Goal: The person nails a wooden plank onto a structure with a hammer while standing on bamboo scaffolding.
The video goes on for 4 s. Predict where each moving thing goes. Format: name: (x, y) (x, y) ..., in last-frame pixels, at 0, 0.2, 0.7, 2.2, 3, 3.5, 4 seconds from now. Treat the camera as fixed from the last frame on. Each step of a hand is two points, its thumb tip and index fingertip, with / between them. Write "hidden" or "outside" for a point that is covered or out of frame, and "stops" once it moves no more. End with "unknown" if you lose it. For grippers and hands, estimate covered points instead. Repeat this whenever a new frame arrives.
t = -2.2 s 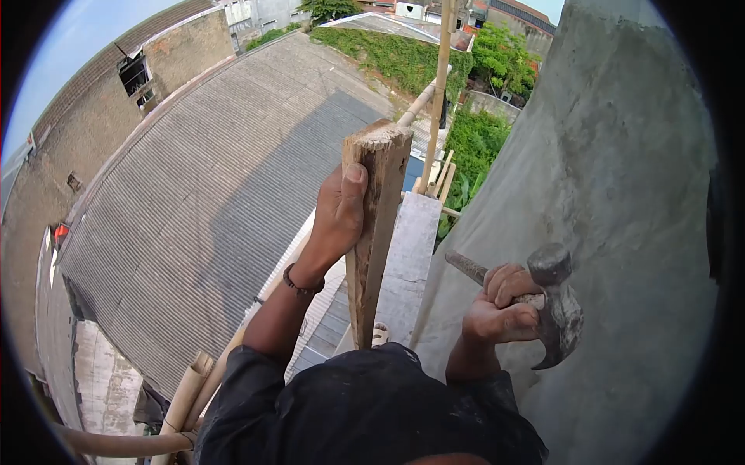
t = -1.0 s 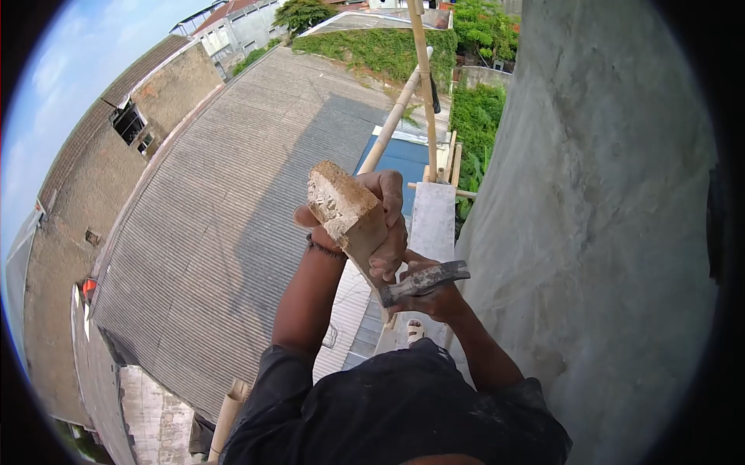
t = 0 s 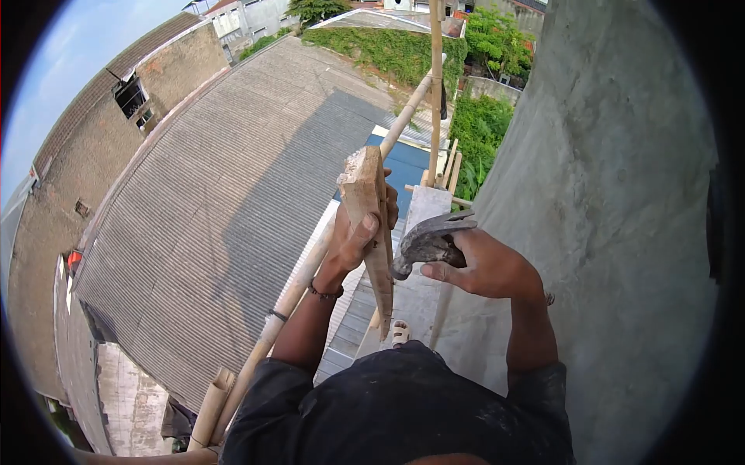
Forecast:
wooden plank: (372, 227) (354, 235) (347, 251) (298, 277) (315, 257) (332, 235) (364, 230)
claw hammer: (440, 244) (468, 229) (457, 218) (407, 230) (420, 208) (432, 198) (466, 183)
left hand: (373, 221)/(383, 170) (364, 242)/(372, 184) (354, 263)/(362, 208) (302, 297)/(294, 225) (332, 270)/(308, 210) (343, 269)/(323, 209) (390, 258)/(346, 194)
right hand: (423, 266)/(428, 240) (417, 257)/(428, 232) (409, 264)/(417, 242) (399, 228)/(450, 173) (423, 202)/(464, 153) (432, 199)/(480, 149) (457, 194)/(501, 148)

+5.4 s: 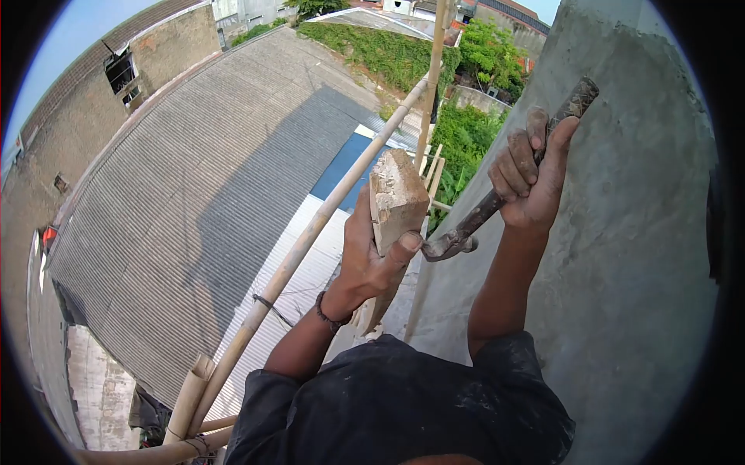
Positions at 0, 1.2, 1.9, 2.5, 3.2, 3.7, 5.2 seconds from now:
wooden plank: (395, 221) (364, 192) (359, 185) (339, 194) (331, 200) (334, 209) (472, 186)
claw hammer: (501, 195) (478, 176) (514, 226) (523, 237) (525, 266) (426, 233) (485, 213)
left hand: (419, 237)/(393, 178) (366, 187)/(375, 143) (324, 139)/(364, 121) (284, 138)/(344, 121) (275, 150)/(349, 128) (279, 160)/(344, 130) (492, 213)/(426, 135)
right hand: (583, 127)/(551, 152) (488, 207)/(475, 198) (485, 248)/(449, 232) (498, 262)/(455, 237) (484, 280)/(448, 251) (424, 276)/(411, 254) (424, 231)/(447, 225)

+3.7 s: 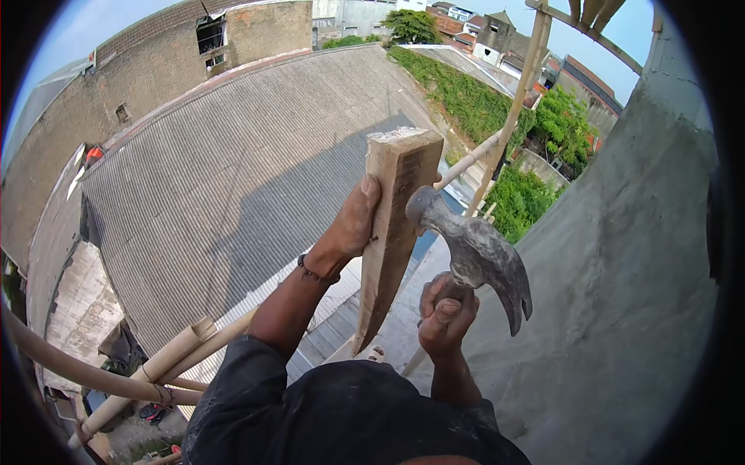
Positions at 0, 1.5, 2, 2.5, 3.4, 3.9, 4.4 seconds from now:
wooden plank: (391, 230) (515, 247) (368, 326) (292, 358) (335, 300) (339, 300) (340, 305)
claw hammer: (463, 277) (519, 276) (442, 271) (356, 308) (406, 293) (421, 306) (435, 306)
left hand: (360, 170)/(419, 163) (526, 277)/(489, 190) (428, 282)/(419, 240) (322, 307)/(299, 267) (354, 305)/(339, 272) (356, 304)/(341, 275) (359, 311)/(341, 281)
right hand: (450, 314)/(443, 293) (460, 277)/(482, 278) (407, 273)/(412, 255) (299, 301)/(296, 278) (402, 295)/(396, 291) (409, 310)/(406, 305) (425, 298)/(422, 306)

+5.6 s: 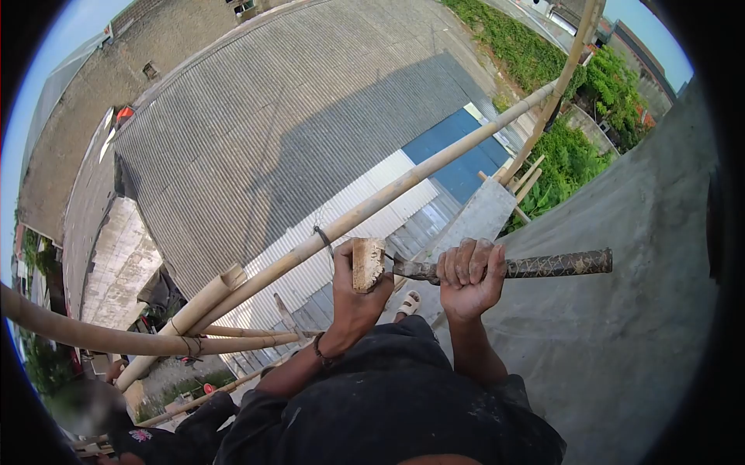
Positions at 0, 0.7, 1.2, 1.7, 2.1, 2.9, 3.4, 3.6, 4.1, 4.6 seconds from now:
wooden plank: (369, 267) (354, 268) (346, 269) (351, 283) (355, 301) (340, 288) (344, 293) (344, 292) (350, 292) (358, 294)
claw hammer: (489, 269) (455, 281) (453, 271) (460, 272) (461, 280) (457, 272) (466, 282) (465, 286) (471, 287) (471, 278)
left hand: (389, 274)/(367, 247) (381, 272)/(353, 247) (375, 272)/(346, 248) (376, 284)/(354, 258) (374, 304)/(360, 275) (364, 292)/(349, 264) (374, 293)/(354, 266) (377, 293)/(356, 266) (385, 295)/(365, 266) (384, 296)/(371, 268)
right hand: (503, 247)/(474, 279) (503, 272)/(453, 288) (506, 261)/(453, 281) (503, 251)/(461, 284) (490, 270)/(474, 291) (494, 256)/(464, 281) (520, 281)/(466, 293) (517, 288)/(464, 295) (522, 288)/(470, 295) (522, 267)/(475, 288)

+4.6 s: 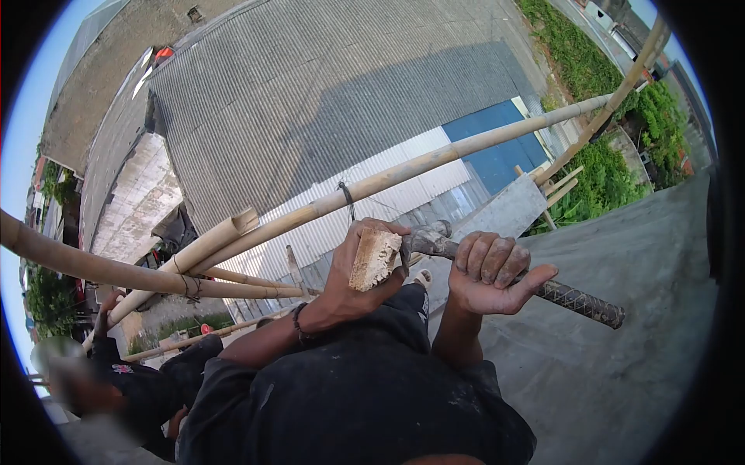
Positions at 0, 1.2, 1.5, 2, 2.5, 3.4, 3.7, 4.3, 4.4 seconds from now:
wooden plank: (374, 260) (370, 262) (378, 273) (405, 260) (438, 227) (575, 161) (607, 176) (649, 212) (654, 220)
claw hammer: (501, 270) (473, 315) (497, 318) (539, 293) (509, 273) (571, 269) (628, 292) (621, 285) (628, 268)
left hand: (402, 269)/(394, 234) (376, 289)/(401, 254) (385, 302)/(414, 260) (422, 288)/(426, 245) (472, 208)/(459, 156) (632, 39)/(606, 50) (669, 64)/(650, 78) unknown
right hand: (557, 272)/(502, 283) (473, 363)/(486, 332) (498, 363)/(502, 328) (541, 281)/(524, 295) (501, 261)/(505, 276) (561, 270)/(570, 254) (605, 313)/(613, 271) (601, 253)/(623, 261) (605, 254)/(626, 261)

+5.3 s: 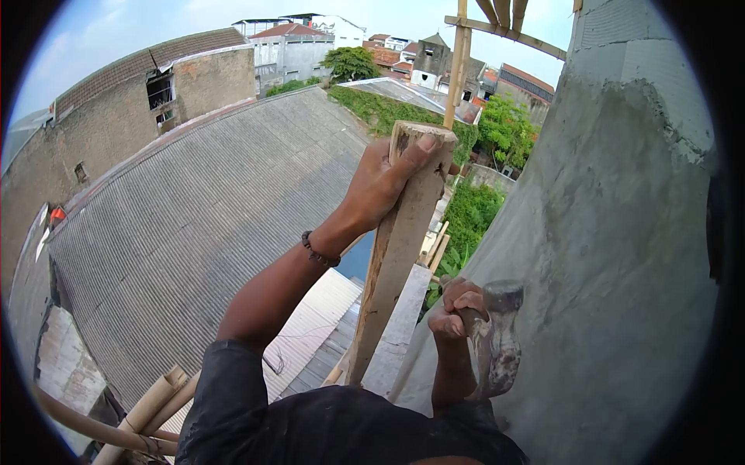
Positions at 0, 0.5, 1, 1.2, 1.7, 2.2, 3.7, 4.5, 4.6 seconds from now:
wooden plank: (399, 244) (392, 247) (392, 250) (389, 250) (386, 258) (386, 265) (350, 258) (322, 250) (319, 242)
claw hammer: (485, 325) (489, 305) (447, 259) (481, 333) (478, 291) (447, 266) (426, 260) (447, 301) (444, 306)
left hand: (432, 137)/(441, 164) (420, 150)/(431, 166) (421, 164)/(428, 172) (414, 161)/(418, 171) (413, 174)/(414, 179) (418, 185)/(412, 182) (365, 183)/(371, 184) (292, 237)/(329, 217) (276, 227)/(331, 215)
right hand: (450, 312)/(458, 290) (450, 301)/(455, 290) (426, 287)/(440, 277) (447, 319)/(451, 295) (441, 300)/(443, 299) (431, 287)/(436, 296) (404, 284)/(408, 290) (443, 295)/(442, 292) (438, 298)/(438, 291)

